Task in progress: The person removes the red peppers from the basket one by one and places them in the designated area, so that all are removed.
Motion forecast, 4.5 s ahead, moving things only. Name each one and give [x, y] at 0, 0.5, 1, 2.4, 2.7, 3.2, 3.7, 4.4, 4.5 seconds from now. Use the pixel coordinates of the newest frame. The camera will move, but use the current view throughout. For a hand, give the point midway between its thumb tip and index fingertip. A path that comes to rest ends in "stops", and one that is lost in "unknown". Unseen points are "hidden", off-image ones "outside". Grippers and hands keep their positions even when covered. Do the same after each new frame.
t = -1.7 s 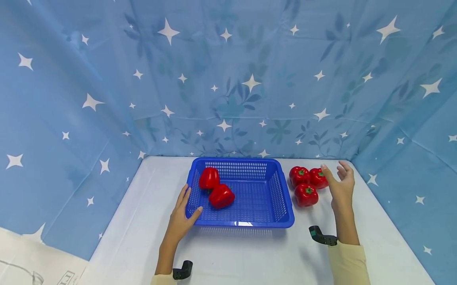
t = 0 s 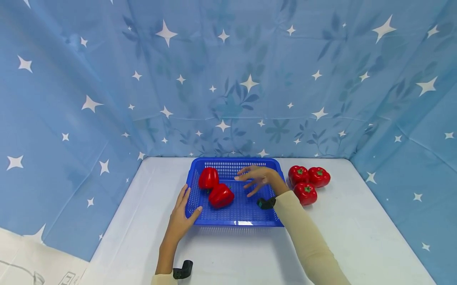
red bell pepper: [221, 196] [221, 196] [221, 197] [223, 195] [225, 193] [229, 190] [231, 188] [234, 178] [235, 177]
right hand: [241, 177] [230, 185] [225, 187] [226, 190] [228, 189] [230, 186] [233, 182] [236, 171] [237, 170]

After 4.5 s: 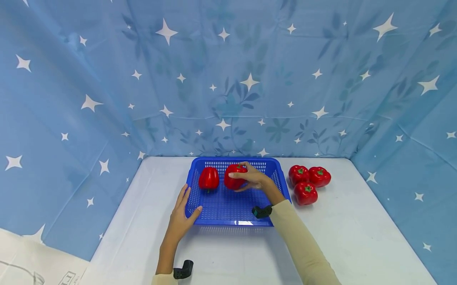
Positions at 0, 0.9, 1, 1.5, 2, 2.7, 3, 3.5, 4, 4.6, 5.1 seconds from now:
red bell pepper: [236, 177] [248, 170] [251, 168] [273, 159] [302, 159] [334, 170] [337, 179] [333, 190] [329, 193] stops
right hand: [237, 170] [248, 163] [251, 162] [276, 152] [306, 151] [340, 164] [344, 173] [339, 184] [334, 188] stops

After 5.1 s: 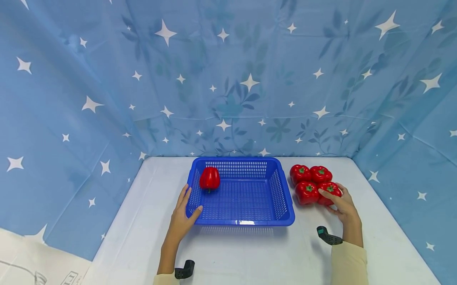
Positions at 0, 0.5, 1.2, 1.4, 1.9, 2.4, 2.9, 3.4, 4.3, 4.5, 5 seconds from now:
right hand: [334, 187] [335, 187] [337, 188] [338, 188] [345, 185] [346, 161] [295, 146] [255, 158] [227, 173] [223, 174] [219, 176]

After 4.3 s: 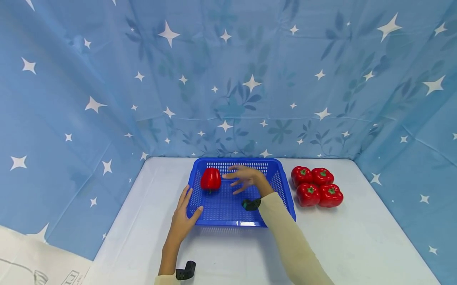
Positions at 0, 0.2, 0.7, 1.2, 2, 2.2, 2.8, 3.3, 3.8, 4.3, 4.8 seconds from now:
red bell pepper: [211, 179] [211, 179] [211, 179] [211, 179] [213, 179] [215, 179] [220, 172] [227, 168] [237, 166] [245, 166] [256, 165]
right hand: [228, 174] [225, 175] [220, 177] [216, 177] [216, 178] [217, 177] [222, 168] [229, 165] [244, 161] [252, 159] [259, 157]

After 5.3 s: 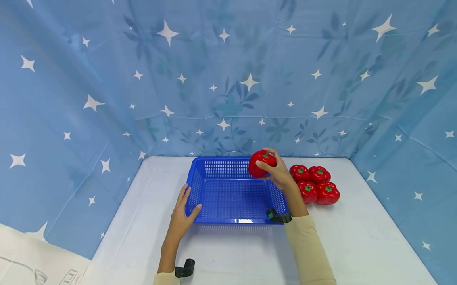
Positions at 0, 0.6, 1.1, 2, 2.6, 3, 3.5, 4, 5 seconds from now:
red bell pepper: [262, 164] [277, 170] [295, 176] [322, 204] [316, 213] stops
right hand: [264, 156] [282, 161] [301, 169] [328, 199] [323, 209] [323, 208] [322, 206] stops

